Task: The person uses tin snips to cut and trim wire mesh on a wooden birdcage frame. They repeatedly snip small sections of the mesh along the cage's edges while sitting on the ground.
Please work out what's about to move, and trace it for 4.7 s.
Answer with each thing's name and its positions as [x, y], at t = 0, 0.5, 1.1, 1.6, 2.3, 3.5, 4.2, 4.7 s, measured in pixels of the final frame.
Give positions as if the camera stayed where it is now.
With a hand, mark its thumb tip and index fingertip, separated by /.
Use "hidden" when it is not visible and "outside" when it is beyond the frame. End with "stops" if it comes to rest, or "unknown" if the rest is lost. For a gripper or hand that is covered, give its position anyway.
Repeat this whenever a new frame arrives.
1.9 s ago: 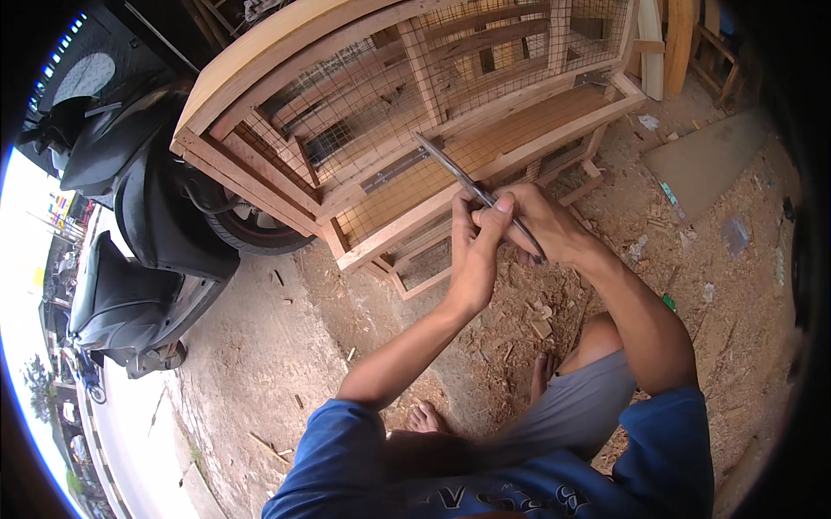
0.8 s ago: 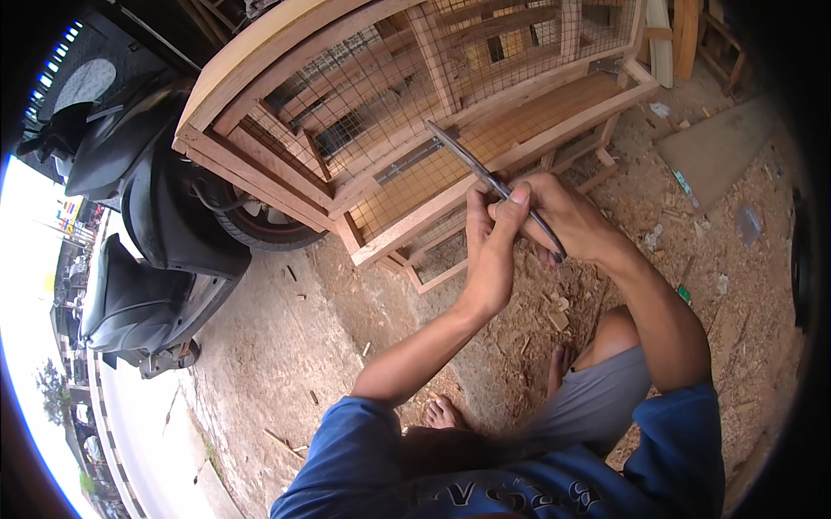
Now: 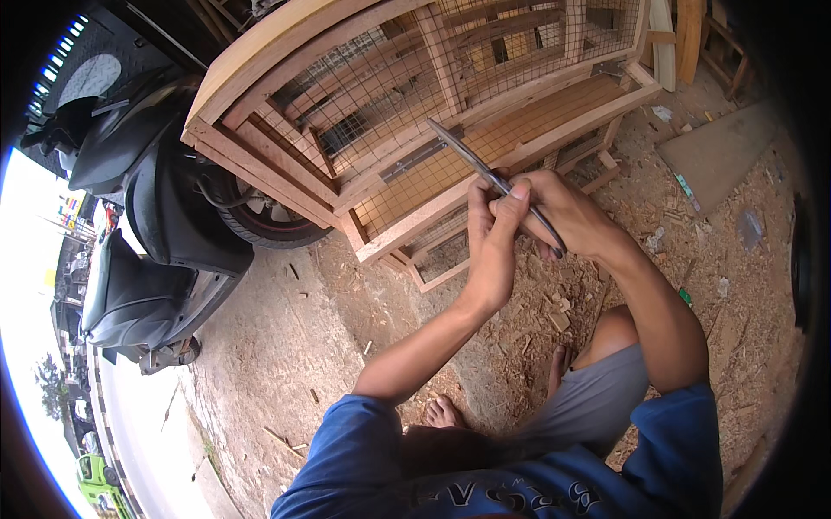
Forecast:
metal tin snips: [500, 183] [499, 184] [475, 170] [470, 177] [474, 175] [504, 172] [498, 167] [491, 163]
left hand: [516, 185]/[510, 177] [513, 185]/[516, 185] [475, 163]/[503, 182] [489, 170]/[488, 177] [511, 174]/[486, 173] [545, 180]/[508, 165] [532, 172]/[503, 162] [521, 164]/[495, 155]
right hand: [501, 204]/[514, 221] [505, 206]/[520, 226] [475, 186]/[497, 210] [459, 193]/[486, 212] [471, 192]/[497, 208] [488, 184]/[507, 207] [483, 184]/[503, 205] [480, 175]/[498, 199]

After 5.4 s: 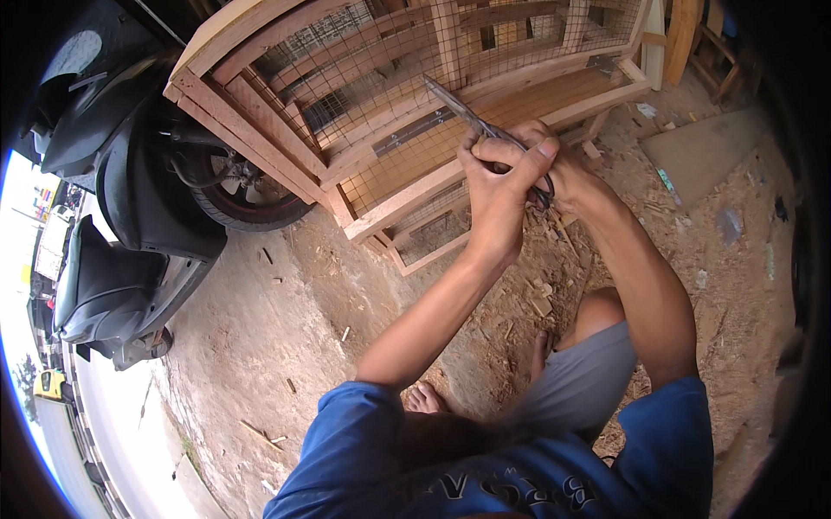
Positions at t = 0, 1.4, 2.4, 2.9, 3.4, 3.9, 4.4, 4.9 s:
metal tin snips: [491, 131] [504, 152] [490, 133] [502, 130] [528, 146] [512, 120] [507, 114] [506, 112]
left hand: [544, 138]/[509, 130] [522, 154]/[541, 155] [492, 128]/[526, 118] [512, 121]/[540, 120] [539, 147]/[570, 145] [525, 113]/[555, 117] [502, 102]/[543, 100] [495, 99]/[544, 93]
right hand: [478, 145]/[499, 167] [511, 173]/[543, 165] [506, 147]/[526, 135] [532, 143]/[544, 141] [539, 169]/[560, 150] [530, 136]/[552, 123] [523, 129]/[543, 115] [523, 130]/[546, 116]

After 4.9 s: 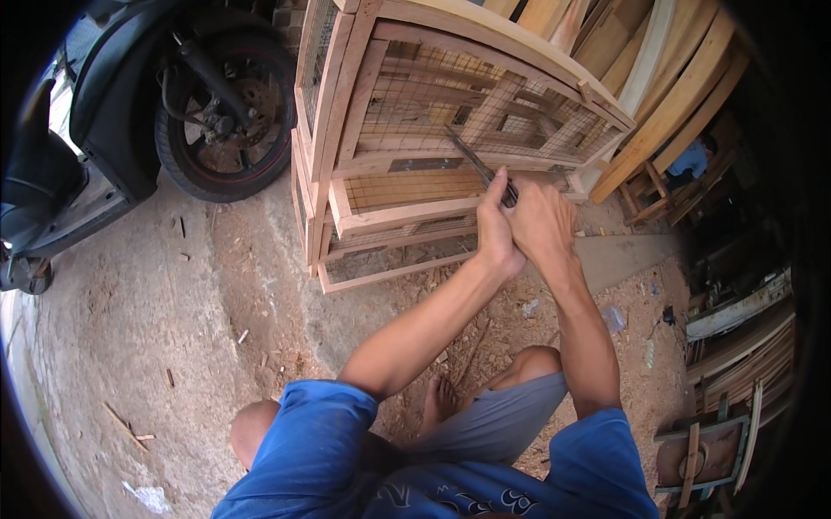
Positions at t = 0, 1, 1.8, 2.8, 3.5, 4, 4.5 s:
metal tin snips: [495, 182] [495, 217] [491, 205] [488, 186] [492, 208] [508, 199] [504, 193]
left hand: [496, 169]/[528, 180] [506, 212]/[517, 214] [529, 219]/[505, 213] [529, 190]/[496, 193] [528, 219]/[505, 210] [525, 212]/[536, 203] [521, 198]/[534, 198]
right hand: [501, 199]/[518, 195] [486, 230]/[510, 236] [484, 211]/[485, 235] [481, 185]/[479, 214] [487, 216]/[482, 233] [490, 214]/[519, 213] [494, 209]/[520, 212]

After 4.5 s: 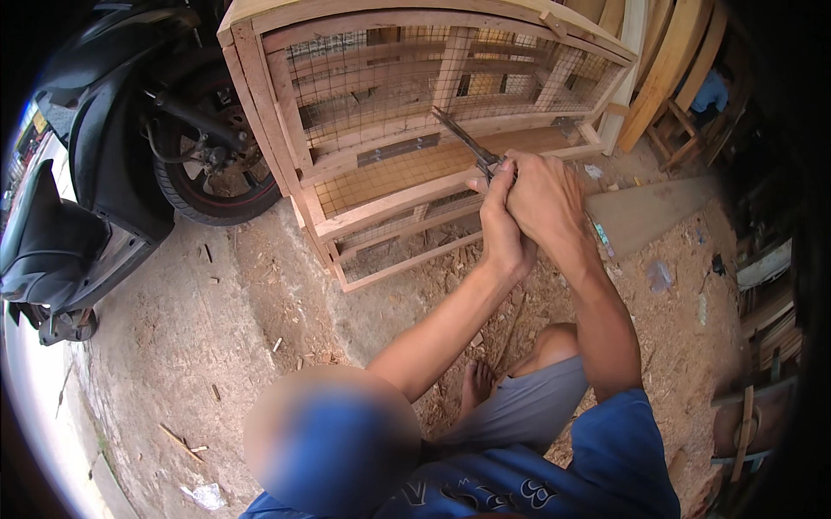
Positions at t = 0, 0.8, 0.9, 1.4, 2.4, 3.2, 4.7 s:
metal tin snips: [490, 161] [495, 151] [496, 152] [498, 154] [497, 150] [482, 138] [496, 152]
left hand: [505, 163]/[524, 160] [516, 147]/[537, 146] [515, 148]/[538, 146] [506, 146]/[536, 149] [504, 142]/[537, 137] [482, 131]/[526, 125] [508, 140]/[539, 142]
right hand: [482, 181]/[517, 178] [495, 167]/[531, 163] [494, 167]/[529, 163] [510, 162]/[526, 159] [520, 166]/[534, 161] [505, 160]/[518, 158] [517, 155]/[531, 163]

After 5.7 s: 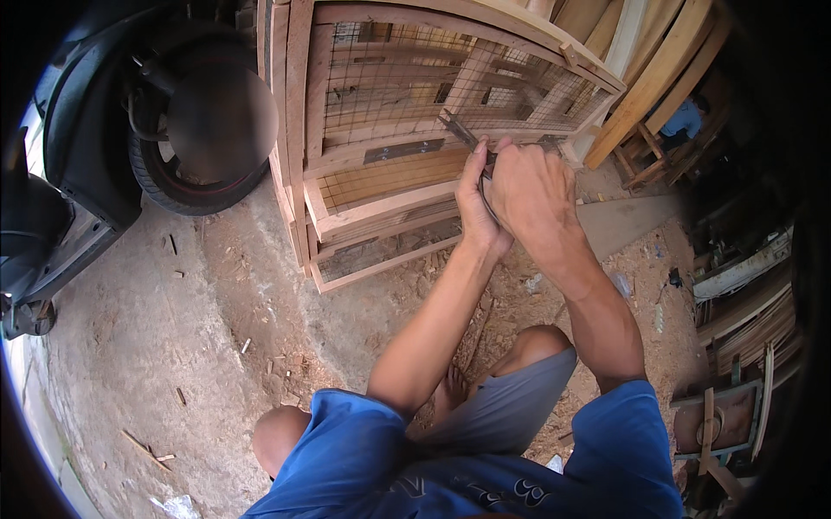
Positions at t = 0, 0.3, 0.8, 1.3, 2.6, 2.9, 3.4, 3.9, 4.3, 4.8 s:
metal tin snips: [479, 152] [482, 159] [482, 162] [487, 160] [493, 184] [488, 173] [489, 164] [485, 168] [484, 168] [478, 180]
left hand: [479, 144]/[496, 141] [486, 147]/[507, 154] [494, 156]/[515, 168] [500, 155]/[519, 162] [532, 195]/[505, 192] [527, 181]/[498, 181] [531, 168]/[495, 173] [523, 173]/[500, 177] [529, 183]/[485, 176] [519, 193]/[490, 187]
right hand: [494, 166]/[510, 172] [500, 173]/[512, 176] [504, 179]/[510, 188] [509, 178]/[517, 187] [486, 190]/[492, 214] [488, 179]/[484, 198] [491, 164]/[490, 191] [480, 166]/[490, 199] [492, 171]/[486, 199] [481, 190]/[476, 212]

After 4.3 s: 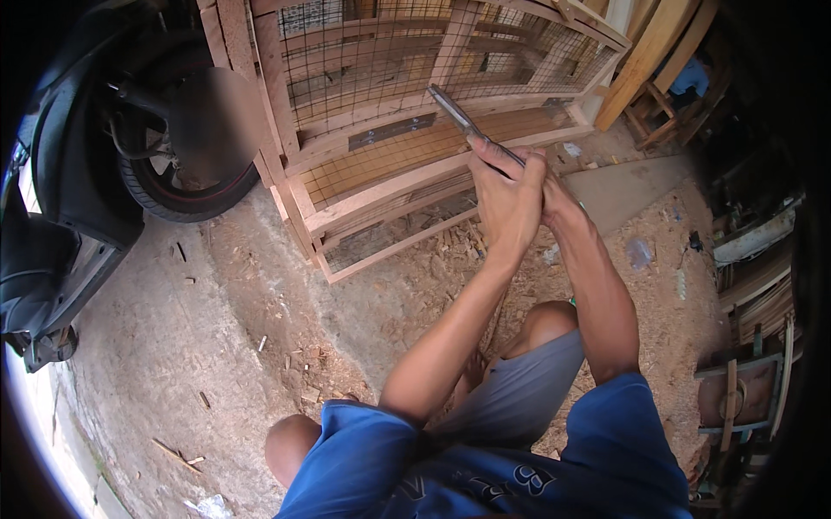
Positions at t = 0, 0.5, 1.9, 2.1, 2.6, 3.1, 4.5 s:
metal tin snips: [483, 140] [479, 154] [491, 151] [484, 151] [477, 151] [506, 176] [469, 161]
left hand: [535, 153]/[487, 148] [524, 165]/[493, 159] [503, 155]/[524, 149] [493, 156]/[517, 152] [480, 158]/[509, 152] [526, 173]/[512, 166] [503, 162]/[467, 163]
right hand: [492, 143]/[490, 174] [483, 164]/[481, 188] [479, 172]/[518, 164] [474, 173]/[512, 170] [462, 175]/[503, 163] [513, 175]/[509, 204] [485, 153]/[467, 177]

